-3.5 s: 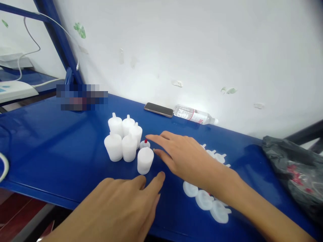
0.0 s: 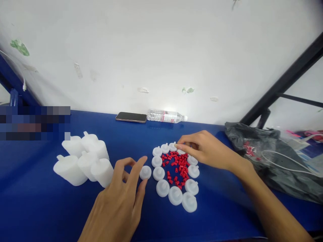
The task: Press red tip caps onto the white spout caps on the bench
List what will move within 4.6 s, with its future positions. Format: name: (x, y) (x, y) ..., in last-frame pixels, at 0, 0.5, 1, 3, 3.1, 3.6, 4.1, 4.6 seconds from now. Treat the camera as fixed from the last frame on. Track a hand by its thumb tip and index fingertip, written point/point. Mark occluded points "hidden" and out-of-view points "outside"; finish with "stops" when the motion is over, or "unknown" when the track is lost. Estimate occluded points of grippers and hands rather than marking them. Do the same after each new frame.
white plastic bottle: (102, 172) (102, 172) (93, 176) (61, 181) stops
white spout cap: (145, 173) (125, 165) (114, 166) (99, 167) (99, 167) (99, 167) (117, 169) (118, 167)
left hand: (143, 178)/(147, 162) (135, 177)/(139, 159) (128, 172)/(124, 162) (117, 182)/(128, 166) (121, 189)/(128, 174) (109, 179)/(108, 157) (115, 181)/(116, 157) (118, 174)/(113, 159)
right hand: (175, 145)/(178, 152) (175, 147)/(178, 155) (174, 149)/(179, 158) (187, 134)/(196, 145) (188, 133)/(195, 145) (176, 148)/(174, 149) (167, 163)/(167, 162) (165, 164)/(164, 164)

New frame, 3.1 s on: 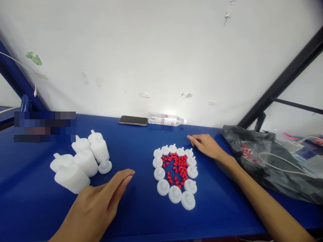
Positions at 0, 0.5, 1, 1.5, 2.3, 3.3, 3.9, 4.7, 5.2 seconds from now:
white spout cap: (105, 167) (105, 167) (121, 169) (122, 168) (127, 175) (129, 175) (128, 179) (132, 190) (146, 145)
red tip cap: hidden hidden hidden hidden (140, 172) (143, 169) (142, 173) (144, 183) (144, 165)
left hand: (126, 187)/(132, 174) (113, 178)/(112, 158) (119, 180)/(120, 158) (121, 175)/(116, 161) (129, 176)/(135, 164) (129, 178)/(133, 164) (131, 180)/(135, 162) (133, 192)/(143, 174) (129, 176)/(135, 163)
right hand: (188, 136)/(195, 147) (175, 150)/(174, 151) (167, 164)/(167, 164) (165, 166)/(165, 165) (137, 175)/(137, 177) (141, 172)/(140, 173) (139, 175)/(142, 178) (154, 178)/(156, 199) (150, 140)/(165, 150)

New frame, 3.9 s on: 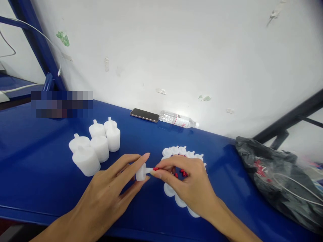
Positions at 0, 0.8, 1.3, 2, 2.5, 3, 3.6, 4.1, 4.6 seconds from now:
white spout cap: (141, 172) (144, 184) (160, 141) (155, 147) stops
white spout cap: (167, 153) (167, 153) (167, 153) (166, 148) (141, 175) (132, 166) (142, 169) (143, 171) (140, 176)
red tip cap: (156, 169) (157, 180) (157, 160) (157, 142) stops
red tip cap: hidden hidden hidden hidden hidden (171, 158) (157, 163) (155, 167) (153, 171)
left hand: (142, 174)/(148, 156) (143, 186)/(155, 170) (141, 169)/(147, 157) (141, 170)/(148, 163) (148, 173)/(152, 170) (134, 169)/(141, 155) (149, 173)/(152, 155) (149, 177)/(152, 158) (145, 181)/(151, 164)
right hand: (151, 170)/(154, 174) (166, 176)/(166, 198) (164, 137)/(179, 150) (171, 140)/(181, 150) (163, 152)/(171, 168) (178, 158)/(176, 163) (154, 169)/(156, 165) (150, 164)/(158, 176) (153, 168)/(160, 185)

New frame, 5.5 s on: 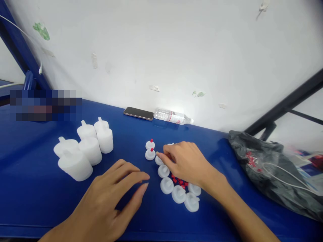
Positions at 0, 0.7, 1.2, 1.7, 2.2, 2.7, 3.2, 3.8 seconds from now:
white spout cap: (159, 160) (158, 155) (145, 180) (140, 174) stops
red tip cap: hidden hidden hidden hidden hidden (159, 155) (151, 165) (151, 167)
right hand: (161, 153)/(175, 163) (164, 148)/(173, 157) (150, 165)/(160, 180) (168, 156)/(168, 157) (174, 157)/(172, 161) (156, 158)/(151, 155) (144, 170)/(149, 170) (148, 163)/(153, 179)

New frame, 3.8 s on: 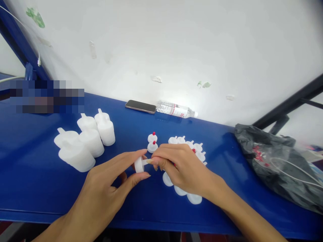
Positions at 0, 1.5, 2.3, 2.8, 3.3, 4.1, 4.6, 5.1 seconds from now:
white spout cap: (140, 165) (153, 158) stops
white spout cap: hidden (167, 160) (145, 170) (145, 169) (146, 168) (142, 165) (140, 170) (153, 172)
red tip cap: (153, 160) (155, 153) stops
red tip cap: hidden hidden hidden hidden hidden (151, 154) (152, 162) (155, 165)
left hand: (150, 169)/(148, 154) (141, 167)/(147, 169) (148, 174)/(151, 160) (148, 174)/(152, 161) (151, 173)/(153, 160) (147, 170)/(148, 156) (142, 175)/(145, 157) (138, 168)/(150, 158)
right hand: (149, 155)/(155, 171) (161, 155)/(170, 159) (180, 157)/(174, 161) (178, 153)/(173, 162) (153, 153)/(147, 158) (150, 157)/(148, 159) (148, 159)/(152, 168) (149, 163)/(161, 170)

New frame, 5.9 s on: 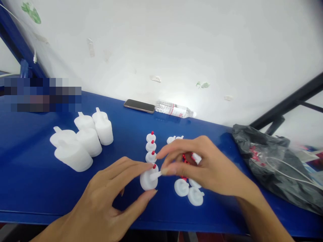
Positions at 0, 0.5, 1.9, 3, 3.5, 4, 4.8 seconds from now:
white spout cap: (154, 169) (154, 169) (154, 169) (154, 169) (154, 169) (144, 166) (149, 165)
white spout cap: (149, 179) (148, 177) (143, 176) (143, 174) (157, 184) (150, 179) (147, 180)
red tip cap: (154, 166) (154, 166) (154, 166) (154, 166) (154, 166) (144, 161) (150, 160)
red tip cap: hidden (174, 168) (156, 168) (152, 169) (152, 172) (153, 176) (147, 176)
left hand: (149, 187)/(153, 169) (148, 183)/(151, 167) (142, 181)/(149, 164) (144, 178)/(154, 164) (131, 185)/(153, 174) (139, 172)/(142, 172) (132, 175)/(144, 176)
right hand: (159, 169)/(158, 169) (177, 166)/(177, 174) (157, 165)/(156, 181) (160, 168)/(155, 179) (155, 181)/(178, 190) (147, 181)/(167, 189) (181, 191)/(182, 190)

